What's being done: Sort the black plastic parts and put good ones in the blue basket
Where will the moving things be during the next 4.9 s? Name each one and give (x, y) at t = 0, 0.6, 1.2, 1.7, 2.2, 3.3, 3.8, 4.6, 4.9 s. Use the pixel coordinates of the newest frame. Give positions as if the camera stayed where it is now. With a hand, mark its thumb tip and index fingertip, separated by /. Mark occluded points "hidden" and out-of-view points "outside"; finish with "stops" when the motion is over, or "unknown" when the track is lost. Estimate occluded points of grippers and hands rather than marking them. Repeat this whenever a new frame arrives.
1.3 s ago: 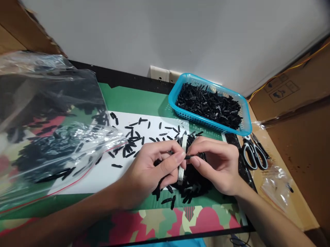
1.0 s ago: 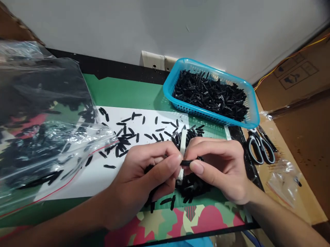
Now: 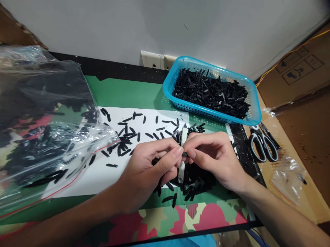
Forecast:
handful of black plastic parts: (157, 172) (156, 170) (149, 166) (160, 168) (154, 176) (157, 174) (156, 174) (152, 172) (131, 156)
small black plastic part: hidden hidden hidden hidden (178, 143) (183, 139) (181, 138) hidden hidden
left hand: (183, 148)/(177, 170) (181, 146)/(176, 165) (161, 123)/(174, 138) (174, 132)/(182, 128) (177, 137)/(171, 155) (178, 137)/(176, 154) (177, 136)/(172, 152) (174, 134)/(171, 151) (148, 123)/(143, 132)
right hand: (184, 152)/(182, 165) (186, 151)/(182, 159) (212, 113)/(204, 107) (167, 156)/(168, 159) (179, 141)/(181, 145) (182, 144)/(187, 149) (186, 142)/(184, 144) (216, 123)/(212, 128) (198, 131)/(198, 131)

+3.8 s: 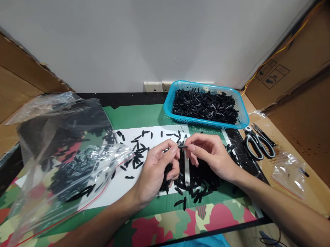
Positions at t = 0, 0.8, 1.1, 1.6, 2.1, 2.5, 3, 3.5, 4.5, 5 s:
handful of black plastic parts: (167, 176) (164, 175) (147, 165) (148, 163) (164, 175) (166, 175) (165, 167) (163, 166) stops
left hand: (179, 145)/(177, 158) (177, 143)/(176, 157) (156, 138)/(154, 145) (155, 136)/(152, 142) (178, 146)/(176, 161) (180, 148)/(176, 162) (179, 150)/(179, 163) (177, 148)/(174, 161) stops
right hand: (186, 148)/(186, 151) (208, 131)/(206, 135) (196, 139)/(195, 139) (173, 182)/(170, 185) (187, 154)/(186, 158) (185, 154)/(184, 156) (180, 161)/(181, 157) (181, 159)/(181, 155) (182, 155)/(182, 157) (179, 167)/(182, 158)

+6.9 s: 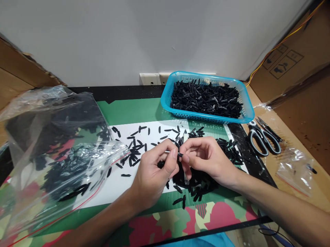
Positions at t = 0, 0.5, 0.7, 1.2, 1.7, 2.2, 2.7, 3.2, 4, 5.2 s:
handful of black plastic parts: (161, 165) (160, 164) (160, 164) (163, 166) (160, 165) (162, 170) (168, 173) (165, 175) (161, 170) (161, 166)
left hand: (177, 149)/(174, 165) (176, 147)/(172, 163) (177, 149)/(173, 163) (178, 152)/(174, 168) (175, 150)/(171, 164) (169, 137)/(168, 154) (176, 143)/(177, 152) (176, 143)/(178, 157) (177, 148)/(172, 168) (178, 149)/(171, 170)
right hand: (179, 162)/(182, 161) (180, 162)/(179, 160) (180, 158)/(180, 160) (176, 171)/(182, 162) (177, 166)/(179, 160) (182, 154)/(177, 147) (175, 166)/(172, 167) (184, 148)/(187, 148) (179, 150)/(177, 154) (181, 154)/(182, 156)

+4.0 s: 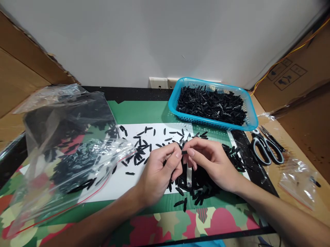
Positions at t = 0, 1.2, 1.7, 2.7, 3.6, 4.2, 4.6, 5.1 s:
white tweezers: (189, 167) (189, 167) (189, 167) (189, 167) (221, 150) (230, 137) (240, 149) (213, 136)
left hand: (183, 149)/(177, 168) (184, 150)/(176, 170) (184, 152)/(179, 170) (183, 150)/(179, 165) (172, 141)/(173, 157) (181, 148)/(178, 163) (182, 148)/(179, 164) (182, 146)/(179, 160)
right hand: (185, 151)/(182, 155) (187, 155)/(187, 157) (189, 154)/(189, 159) (190, 151)/(188, 154) (204, 144)/(200, 148) (216, 133)/(232, 137) (212, 147)/(226, 157) (210, 126)/(212, 132)

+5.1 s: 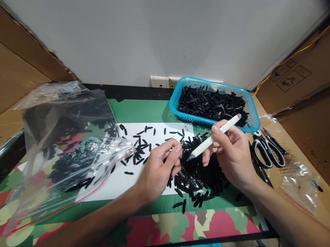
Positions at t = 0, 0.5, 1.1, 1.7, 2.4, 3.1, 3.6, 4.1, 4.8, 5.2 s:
white tweezers: (214, 137) (221, 131) (195, 145) (188, 151) stops
handful of black plastic parts: (168, 168) (168, 172) (167, 172) (169, 173) (169, 174) (167, 174) (168, 176) (168, 167) stops
left hand: (182, 146)/(179, 160) (179, 145)/(174, 161) (178, 144)/(176, 159) (182, 148)/(178, 166) (177, 142)/(182, 157) (180, 145)/(180, 163) (182, 148)/(179, 164) (187, 154)/(180, 167) stops
right hand: (211, 127)/(213, 133) (204, 136)/(212, 131) (190, 151)/(182, 140) (189, 155)/(187, 157) (178, 170)/(171, 164) (190, 152)/(186, 152) (189, 151)/(185, 152) (186, 153)/(188, 159) (188, 149)/(189, 160) (193, 154)/(190, 160)

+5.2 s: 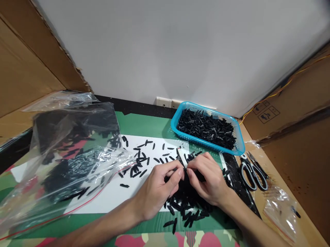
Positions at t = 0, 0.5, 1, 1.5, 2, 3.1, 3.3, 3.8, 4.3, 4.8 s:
handful of black plastic parts: (167, 180) (163, 177) (161, 176) (167, 188) (166, 190) (158, 182) (158, 182) (157, 181) (159, 185) (162, 191)
left hand: (185, 169)/(180, 183) (180, 163)/(180, 177) (169, 149)/(175, 159) (178, 155)/(183, 164) (180, 159)/(181, 169) (174, 159)/(168, 167) (173, 160)/(168, 169) (172, 159)/(165, 168) (175, 166)/(166, 175) (178, 170)/(171, 180)
right hand: (190, 170)/(188, 175) (218, 139)/(218, 141) (183, 166)/(184, 170) (175, 178)/(170, 177) (189, 179)/(182, 176) (166, 207)/(159, 201) (165, 205)/(157, 198) (170, 204)/(161, 196) (172, 215)/(156, 207) (172, 217)/(159, 210)

